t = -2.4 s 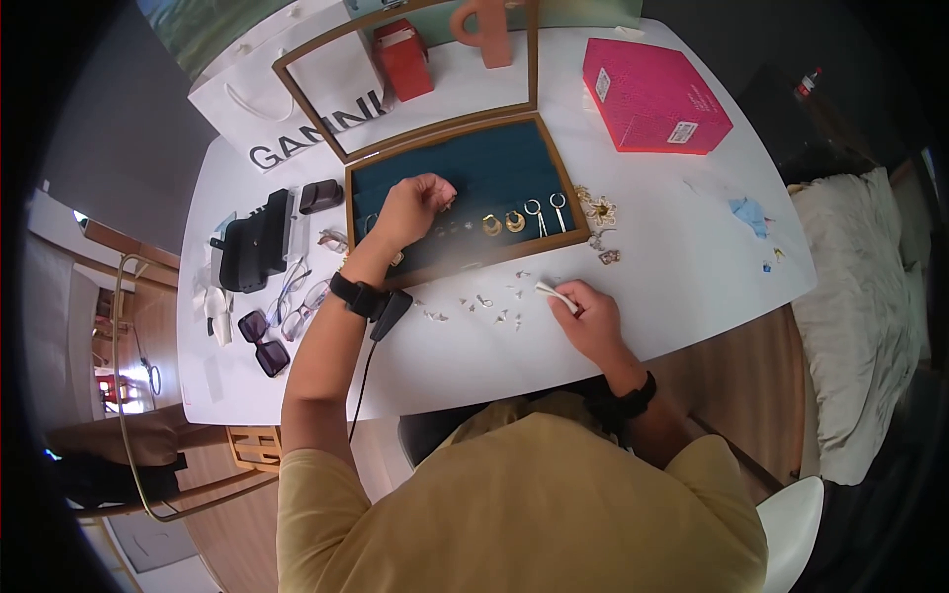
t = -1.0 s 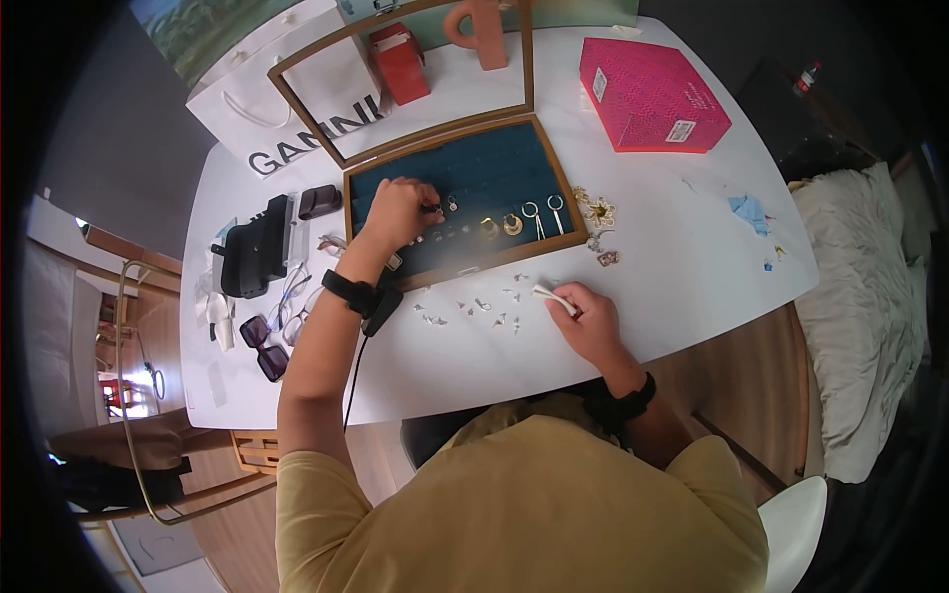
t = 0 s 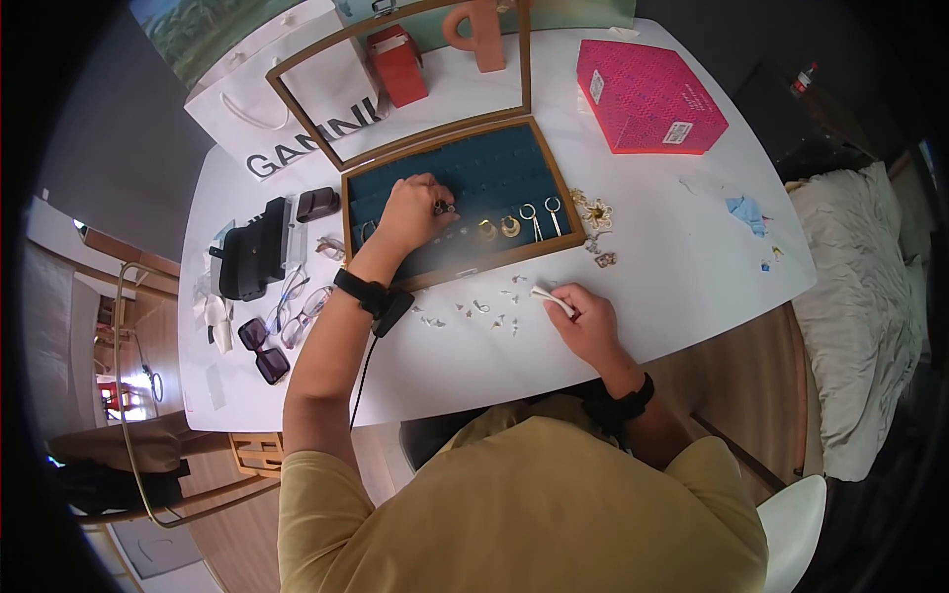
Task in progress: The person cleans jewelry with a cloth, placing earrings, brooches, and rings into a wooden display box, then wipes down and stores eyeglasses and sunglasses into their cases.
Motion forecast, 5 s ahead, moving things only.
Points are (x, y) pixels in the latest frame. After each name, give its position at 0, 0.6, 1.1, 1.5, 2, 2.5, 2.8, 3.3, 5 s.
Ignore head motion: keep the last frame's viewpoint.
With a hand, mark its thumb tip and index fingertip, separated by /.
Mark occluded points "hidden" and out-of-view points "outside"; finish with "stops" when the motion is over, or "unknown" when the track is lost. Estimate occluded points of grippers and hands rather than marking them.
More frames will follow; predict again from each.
left hand: (451, 220)/(448, 206) (446, 215)/(441, 203) (435, 205)/(432, 192) (398, 214)/(400, 201) (413, 222)/(412, 209) (407, 224)/(405, 207) (401, 222)/(400, 210) (404, 225)/(404, 206) (410, 211)/(407, 204)

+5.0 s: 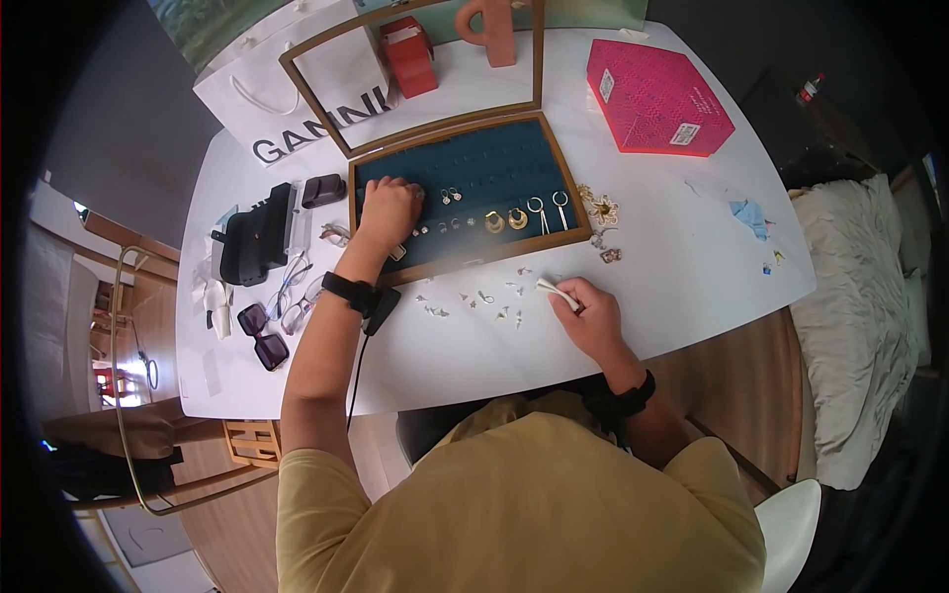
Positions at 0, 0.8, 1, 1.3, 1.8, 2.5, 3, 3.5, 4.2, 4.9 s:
folded white cloth: (558, 291) (557, 291) (557, 291) (557, 291) (558, 291) (557, 291) (557, 291) (556, 292) (557, 292) (488, 325)
left hand: (417, 200)/(414, 193) (413, 195)/(411, 193) (413, 196)/(410, 194) (418, 202)/(414, 196) (413, 212)/(411, 192) (407, 208)/(415, 181) (397, 208)/(396, 182) (412, 286)/(415, 278) (408, 304)/(414, 294) (454, 317)/(460, 312)

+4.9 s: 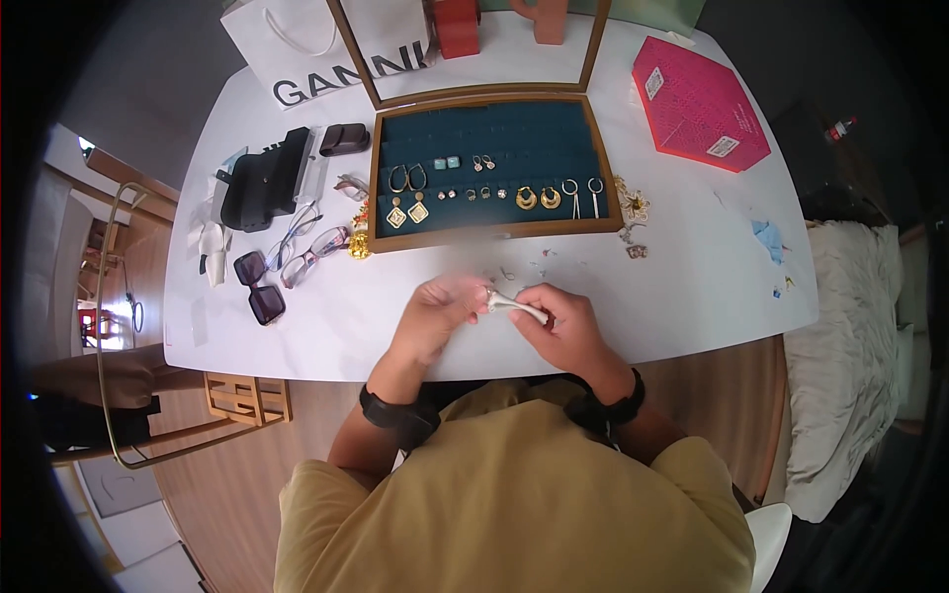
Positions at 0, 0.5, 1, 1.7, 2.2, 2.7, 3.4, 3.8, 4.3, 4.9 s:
folded white cloth: (513, 304) (517, 319) (569, 285) stops
small silver stud earring: (488, 291) hidden hidden hidden hidden hidden hidden hidden (506, 157) (506, 157)
left hand: (477, 290)/(483, 286) (489, 301)/(498, 302) (486, 271)/(488, 277) (506, 159)/(510, 148) (499, 159)/(507, 154) (502, 154)/(508, 152) (504, 162)/(508, 152) (493, 156)/(501, 153) (462, 213)/(464, 209) (442, 260)/(445, 254)
right hand: (517, 310)/(524, 303) (519, 324)/(526, 316) (563, 292)/(569, 287) stops

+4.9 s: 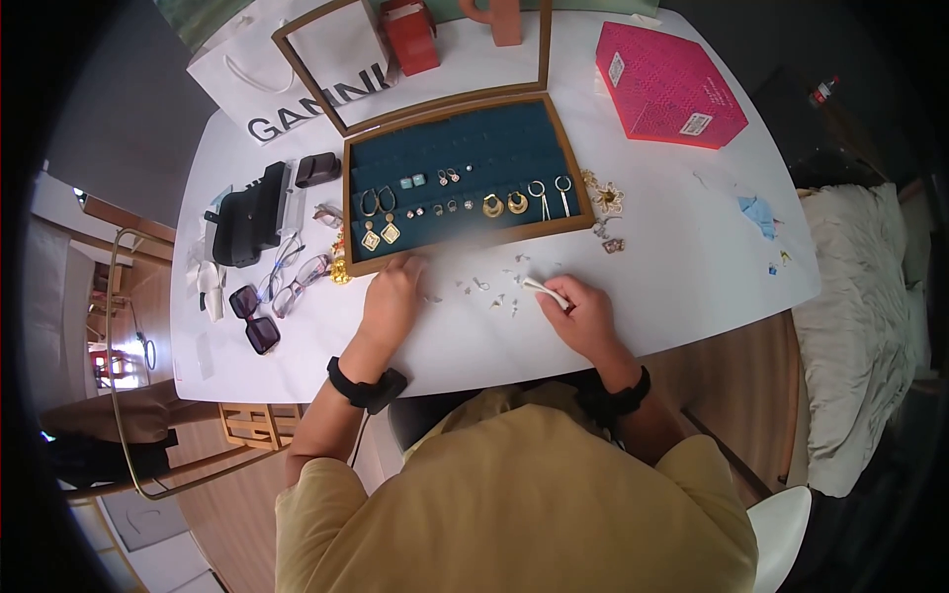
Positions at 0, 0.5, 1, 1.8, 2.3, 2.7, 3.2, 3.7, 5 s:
folded white cloth: (546, 291) (518, 307) (529, 299) (549, 297) (549, 296) (548, 296) (547, 296) (545, 297) (524, 303)
small silver stud earring: hidden (485, 304) (497, 309) hidden hidden hidden (478, 165) stops
left hand: (416, 277)/(418, 271) (472, 307)/(479, 301) (493, 323)/(493, 296) (468, 175)/(468, 172) (478, 166)/(475, 159) (479, 170)/(477, 159) (425, 268)/(429, 260) (438, 302)/(440, 289) (473, 299)/(474, 285)
right hand: (540, 295)/(548, 289) (517, 316)/(523, 310) (521, 309)/(530, 304) (543, 303)/(551, 297) (544, 302)/(551, 298) (544, 301)/(552, 295) (543, 302)/(550, 295) (541, 303)/(549, 296) (518, 311)/(523, 308)

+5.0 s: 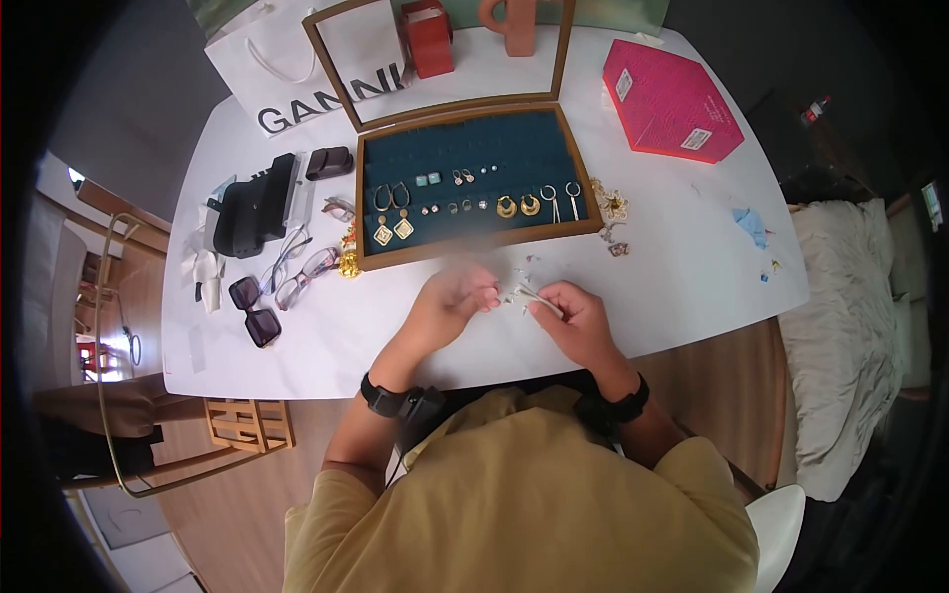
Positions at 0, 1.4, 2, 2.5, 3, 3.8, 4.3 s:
folded white cloth: (538, 299) (567, 293) stops
pink heart stud earring: (494, 295) hidden hidden hidden hidden hidden (505, 164)
left hand: (490, 294)/(491, 281) (503, 161)/(503, 158) (507, 156)/(505, 150) (506, 165)/(509, 158) (498, 168)/(508, 163) (504, 166)/(501, 158) (536, 261)/(535, 244)
right hand: (533, 308)/(537, 304) (562, 299)/(569, 293) (563, 296)/(569, 293) (562, 296)/(569, 293) (562, 296)/(568, 293) (562, 296)/(569, 292) (560, 299)/(562, 298)

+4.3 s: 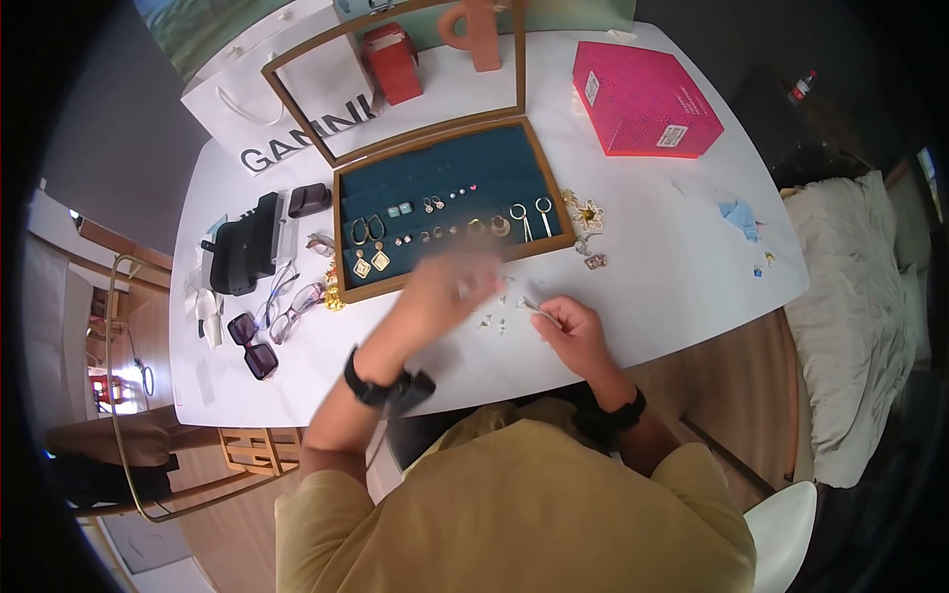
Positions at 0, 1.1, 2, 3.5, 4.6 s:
folded white cloth: (540, 311) (425, 355) (423, 348) (440, 242) (417, 231)
pink heart stud earring: hidden hidden (478, 335) (443, 221) (467, 188)
left hand: (499, 287)/(498, 269) (427, 347)/(431, 347) (427, 350)/(426, 339) (444, 240)/(436, 234) (423, 230)/(414, 230)
right hand: (533, 320)/(535, 318) (508, 281)/(506, 282) (509, 304)/(490, 299) (465, 241)/(451, 223) (484, 183)/(484, 185)

